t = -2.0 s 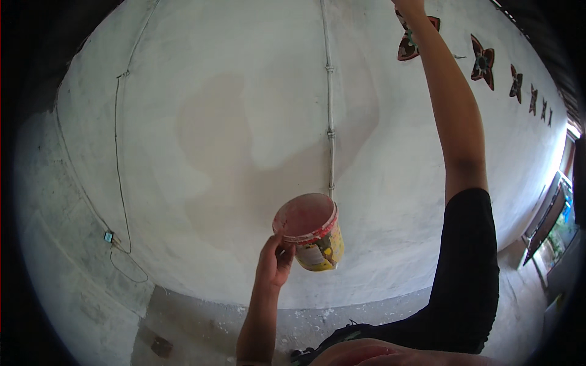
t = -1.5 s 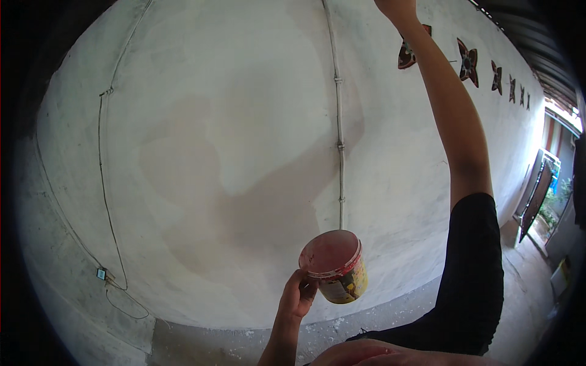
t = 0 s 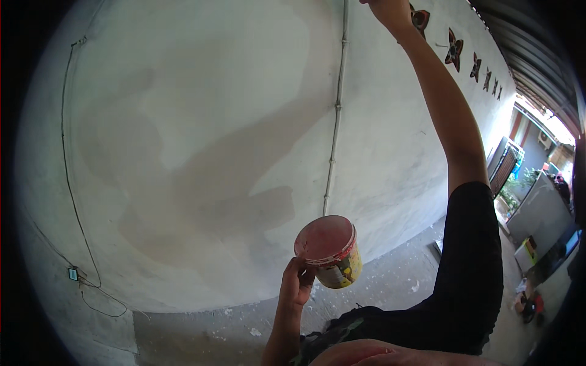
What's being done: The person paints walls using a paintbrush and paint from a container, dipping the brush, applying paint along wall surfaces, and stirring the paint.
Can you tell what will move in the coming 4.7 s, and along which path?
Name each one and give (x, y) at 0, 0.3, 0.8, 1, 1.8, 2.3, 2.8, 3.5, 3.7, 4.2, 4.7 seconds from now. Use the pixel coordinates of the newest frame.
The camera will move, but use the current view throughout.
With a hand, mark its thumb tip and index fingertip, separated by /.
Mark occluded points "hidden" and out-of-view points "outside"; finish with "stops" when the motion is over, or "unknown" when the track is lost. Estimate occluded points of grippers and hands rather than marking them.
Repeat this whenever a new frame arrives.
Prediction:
small red and yellow paint bucket: (329, 252) (329, 252) (327, 253) (328, 251) (328, 251) (330, 252) (325, 251) (323, 251) (321, 254) (315, 258) (316, 266)
paintbrush with grey handle: hidden (366, 16) (392, 9) (398, 3) outside outside hidden hidden hidden (357, 35) (329, 112)
left hand: (299, 258)/(304, 259) (300, 258)/(305, 259) (298, 259)/(303, 259) (299, 258)/(304, 258) (299, 256)/(304, 257) (300, 259)/(307, 259) (297, 258)/(302, 261) (295, 260)/(301, 263) (294, 263)/(299, 265) (294, 272)/(298, 272) (307, 286)/(305, 288)
right hand: outside (360, 16)/(365, 18) (402, 5)/(402, 14) outside outside outside outside outside outside (355, 36)/(355, 30) (337, 126)/(333, 118)

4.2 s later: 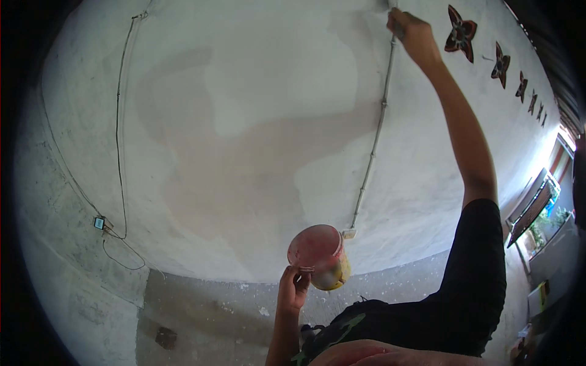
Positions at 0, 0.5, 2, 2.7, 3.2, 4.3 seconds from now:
small red and yellow paint bucket: (319, 256) (318, 265) outside outside hidden hidden
paintbrush with grey handle: (394, 20) (359, 104) outside hidden hidden hidden
left hand: (294, 265)/(298, 266) (302, 283)/(301, 284) outside unknown
right hand: (392, 21)/(392, 14) (366, 121)/(362, 111) outside unknown

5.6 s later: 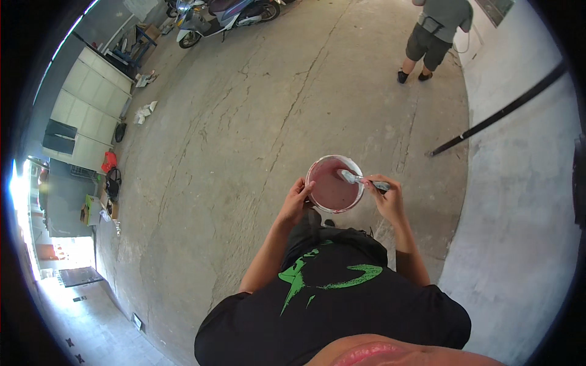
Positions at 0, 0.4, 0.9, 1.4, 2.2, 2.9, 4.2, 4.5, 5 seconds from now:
small red and yellow paint bucket: (334, 184) (339, 89) (364, 27) (371, 3) outside outside outside outside outside
paintbrush with grey handle: (363, 181) (361, 78) (379, 17) outside outside outside outside outside outside
left hand: (312, 182)/(313, 186) (322, 84)/(323, 90) (351, 21)/(350, 25) outside outside outside outside outside outside
right hand: (367, 183)/(366, 180) (366, 79)/(365, 79) (381, 18)/(381, 19) outside outside outside outside outside outside

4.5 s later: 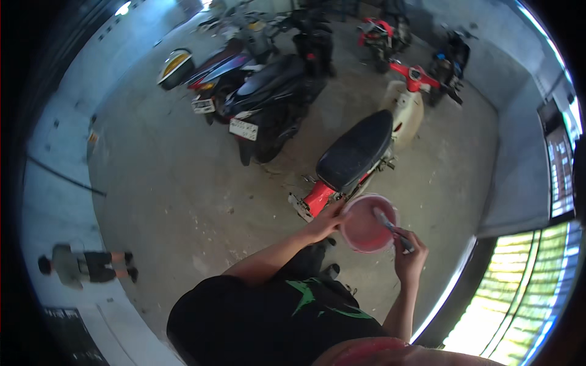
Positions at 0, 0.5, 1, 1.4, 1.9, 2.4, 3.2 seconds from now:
small red and yellow paint bucket: (369, 223) (233, 214) (158, 182) (134, 149) (120, 131) (124, 95) (108, 92)
paintbrush with grey handle: (393, 229) (233, 206) (151, 170) (127, 137) (116, 117) (121, 89) (108, 85)
left hand: (350, 214)/(350, 211) (216, 220)/(220, 222) (148, 191)/(151, 194) (127, 158)/(129, 160) (114, 139)/(115, 141) (118, 101)/(119, 102) (105, 96)/(105, 97)
right hand: (396, 238)/(397, 231) (235, 204)/(234, 200) (153, 171)/(152, 170) (128, 138)/(128, 138) (117, 117)/(117, 118) (122, 90)/(121, 89) (110, 83)/(108, 84)

